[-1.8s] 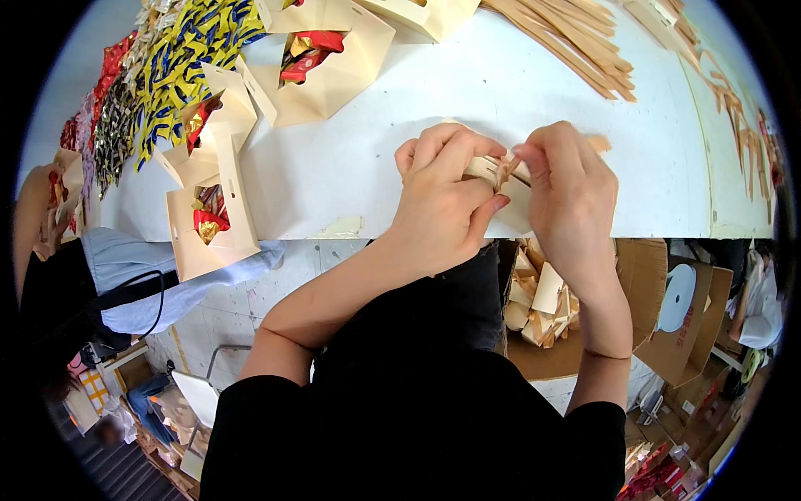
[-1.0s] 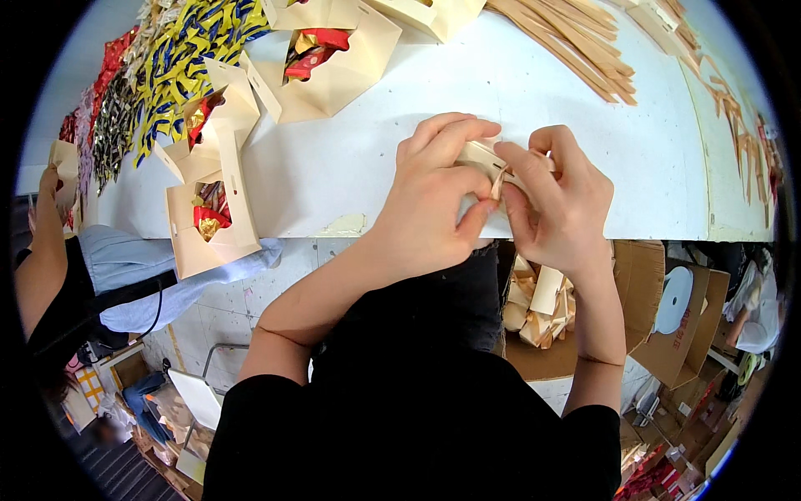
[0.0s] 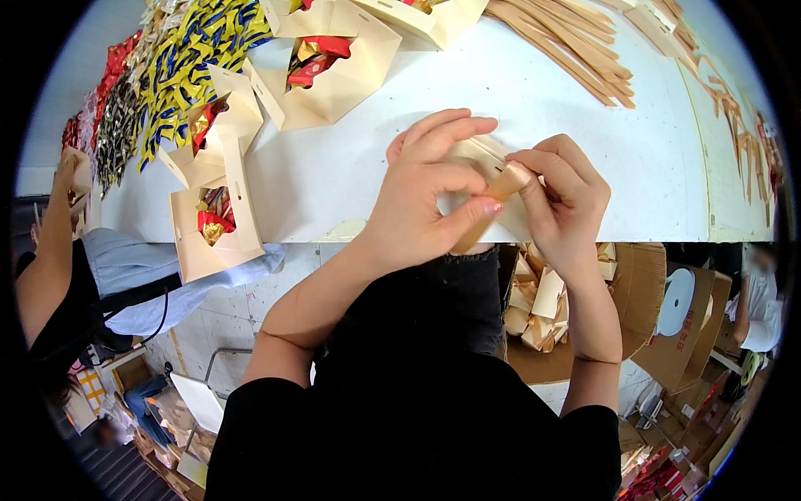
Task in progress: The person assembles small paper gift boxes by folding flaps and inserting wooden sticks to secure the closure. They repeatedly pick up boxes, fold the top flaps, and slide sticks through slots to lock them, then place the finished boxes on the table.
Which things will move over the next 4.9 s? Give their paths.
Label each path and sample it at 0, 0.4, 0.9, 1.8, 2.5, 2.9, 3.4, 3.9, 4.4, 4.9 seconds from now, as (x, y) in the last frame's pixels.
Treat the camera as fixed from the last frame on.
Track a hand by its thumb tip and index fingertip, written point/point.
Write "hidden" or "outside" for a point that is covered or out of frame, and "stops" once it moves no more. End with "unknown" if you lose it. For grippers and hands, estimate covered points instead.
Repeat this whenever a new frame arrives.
cream paper gift box: (488, 175) (507, 208) (521, 217) (526, 191) (505, 194) (505, 206) (513, 195) (567, 310) hidden hidden
tan satin ribbon: (503, 188) (501, 197) (507, 190) (516, 174) (525, 185) (529, 190) (525, 176) hidden hidden hidden
cream paper gift box with candies: (215, 222) (215, 222) (215, 222) (215, 222) (215, 222) (215, 222) (215, 222) (215, 222) (205, 224) (215, 155)
cream paper gift box with candies: (214, 124) (214, 124) (214, 124) (214, 124) (214, 124) (214, 124) (214, 124) (214, 124) (206, 150) (291, 82)
cream paper gift box with candies: (322, 65) (322, 65) (322, 65) (322, 65) (322, 65) (322, 65) (322, 65) (322, 65) (322, 65) (390, 34)
left hand: (487, 206)/(487, 186) (492, 191)/(505, 182) (492, 202)/(504, 196) (502, 181)/(504, 168) (504, 209)/(502, 197) (510, 199)/(513, 184) (467, 172)/(448, 174) (544, 286)/(557, 271) (251, 256)/(243, 240) (232, 196)/(235, 189)
right hand: (513, 170)/(512, 159) (512, 190)/(516, 161) (542, 174)/(543, 143) (529, 232)/(528, 222) (528, 187)/(526, 161) (527, 187)/(528, 160) (581, 171)/(577, 175) (641, 294)/(645, 284) (266, 159)/(242, 152) (319, 143)/(277, 101)

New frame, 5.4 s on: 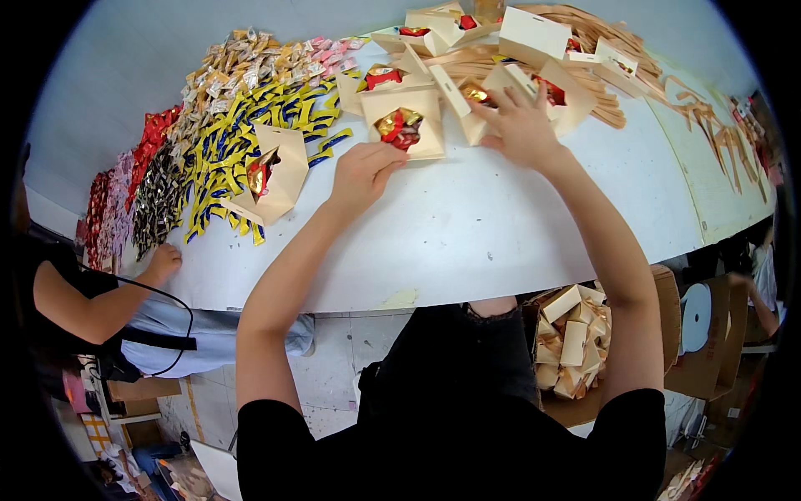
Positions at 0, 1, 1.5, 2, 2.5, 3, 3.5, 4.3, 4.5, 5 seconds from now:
cream paper gift box with candies: (402, 125) (374, 131) (374, 131) (374, 131) (374, 131) (374, 131) (374, 131) (404, 188) (445, 249) (466, 264)
cream paper gift box with candies: (553, 96) (590, 107) (630, 126) stops
cream paper gift box with candies: (533, 40) (533, 40) (532, 46) (560, 65) (570, 93) stops
bunch of tan satin ribbons: (466, 61) (466, 61) (466, 61) (466, 61) (466, 61) (462, 69) outside (536, 131) (530, 148) (535, 173)
left hand: (400, 163)/(403, 158) (367, 209)/(382, 195) (473, 44)/(478, 40) (515, 64)/(511, 53) (382, 50)/(379, 36) (411, 157)/(423, 130) (401, 210)/(404, 183) (416, 239)/(432, 214) (436, 312)/(459, 298) (457, 279)/(462, 278)
right hand: (484, 137)/(467, 101) (549, 105)/(540, 96) (557, 93)/(545, 80) (580, 117)/(575, 110) (523, 61)/(516, 46) (474, 64)/(470, 57) outside (551, 130)/(549, 111) (554, 150)/(546, 124) (484, 242)/(477, 233)

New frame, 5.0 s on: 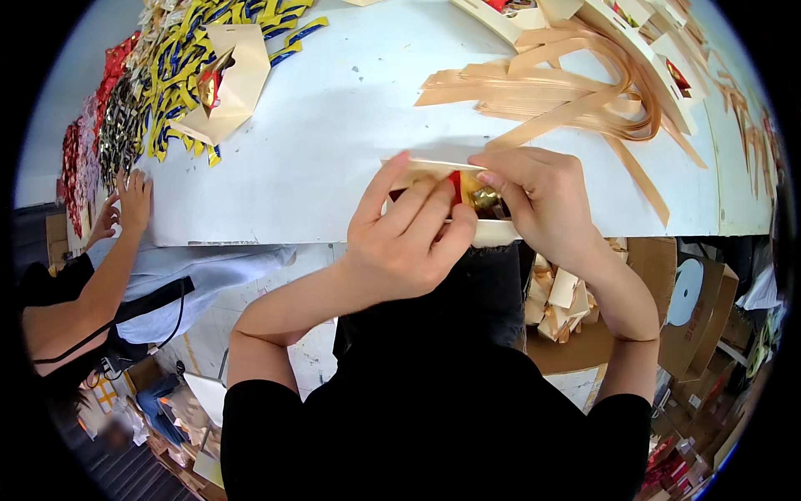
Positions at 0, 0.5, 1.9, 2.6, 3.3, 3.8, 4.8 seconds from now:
cream paper gift box with candies: (461, 198) (473, 201) (475, 217) (528, 211) (536, 195) (533, 199) (515, 219)
tan satin ribbon: (576, 109) (576, 109) (576, 109) (587, 278) (536, 260) (533, 268) (510, 252)
left hand: (447, 215)/(453, 214) (478, 219)/(474, 177) (461, 239)/(466, 220) (496, 185)/(508, 181) (517, 196)/(514, 166) (506, 202)/(507, 157) (472, 214)/(491, 160)
right hand: (487, 171)/(480, 158) (517, 217)/(501, 184) (504, 247)/(496, 227) (689, 304)/(693, 298) (542, 223)/(582, 158) (535, 216)/(536, 196) (564, 214)/(526, 178)

